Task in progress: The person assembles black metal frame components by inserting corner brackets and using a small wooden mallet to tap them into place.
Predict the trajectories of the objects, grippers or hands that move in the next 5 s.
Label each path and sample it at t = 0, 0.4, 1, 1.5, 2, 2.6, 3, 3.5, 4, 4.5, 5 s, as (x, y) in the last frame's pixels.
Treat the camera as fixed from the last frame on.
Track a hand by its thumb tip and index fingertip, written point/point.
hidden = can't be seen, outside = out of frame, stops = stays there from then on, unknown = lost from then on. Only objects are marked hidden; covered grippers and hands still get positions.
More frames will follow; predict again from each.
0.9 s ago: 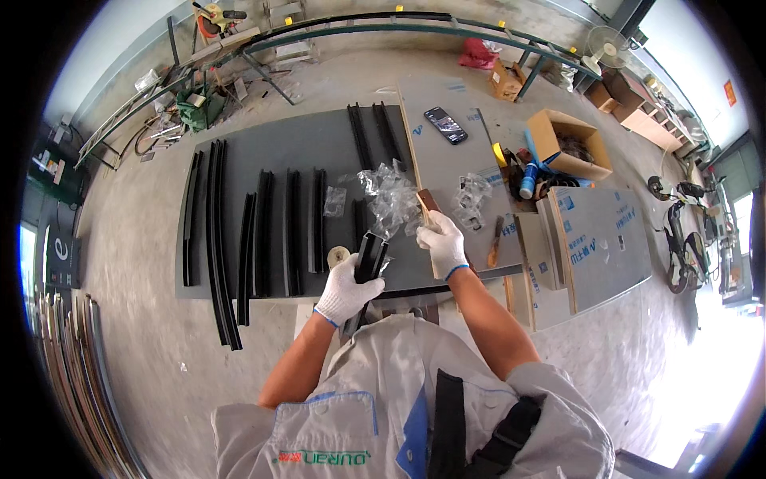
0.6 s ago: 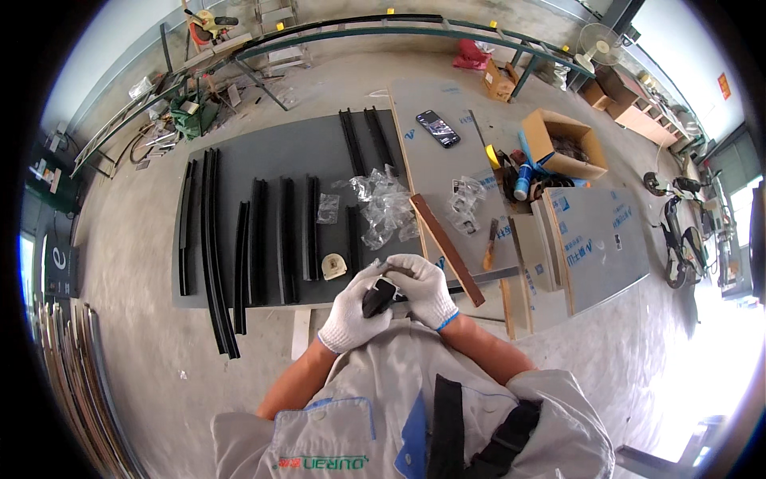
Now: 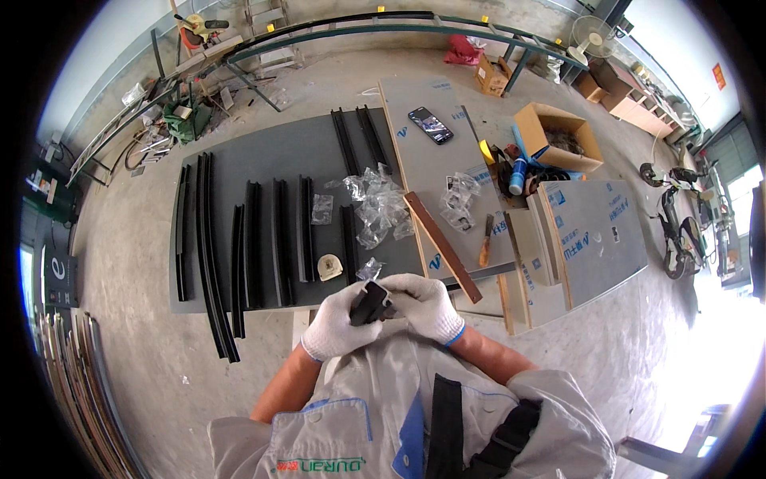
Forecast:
short black metal frame profile: (369, 304) (377, 311) (373, 307) (360, 297) (375, 312) (358, 330) (367, 335) (370, 333) (373, 333) (368, 327) (375, 313)
small metal corner bracket: hidden hidden hidden (380, 288) (385, 292) (394, 297) (384, 308) (382, 310) (379, 310) hidden hidden
left hand: (382, 327)/(381, 304) (382, 331)/(386, 300) (386, 326)/(388, 294) (381, 309)/(372, 288) (374, 309)/(365, 298) (373, 352)/(360, 318) (377, 355)/(366, 320) (376, 353)/(368, 317) (378, 355)/(367, 317) (380, 348)/(368, 313) (384, 337)/(376, 312)
right hand: (389, 299)/(378, 283) (384, 309)/(374, 286) (388, 295)/(385, 280) (390, 294)/(386, 272) (392, 293)/(380, 285) (406, 319)/(401, 307) (403, 329)/(396, 318) (401, 330)/(393, 318) (404, 333)/(388, 316) (411, 334)/(384, 315) (411, 329)/(390, 298)

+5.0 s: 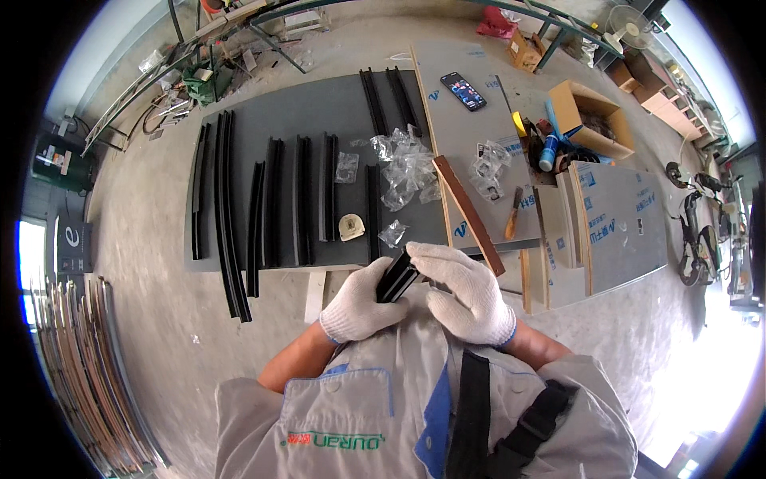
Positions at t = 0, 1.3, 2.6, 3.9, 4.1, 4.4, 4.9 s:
short black metal frame profile: (397, 277) (336, 247) (350, 219) (376, 218) (365, 208) stops
reddish-brown wooden stick: (469, 213) (458, 178) (448, 181) (471, 214) (466, 194) (471, 200) (471, 200)
small clear plastic bracket bag: hidden hidden hidden hidden hidden (497, 184) (445, 242)
left hand: (405, 303)/(399, 276) (360, 250)/(345, 225) (371, 225)/(355, 206) (382, 216)/(361, 191) (375, 210)/(354, 186) (418, 219)/(408, 197) (445, 241)/(437, 239)
right hand: (436, 296)/(417, 261) (464, 269)/(459, 228) (460, 267)/(460, 225) (471, 261)/(487, 239) (473, 237)/(485, 217) (488, 198)/(505, 188) (452, 241)/(455, 241)

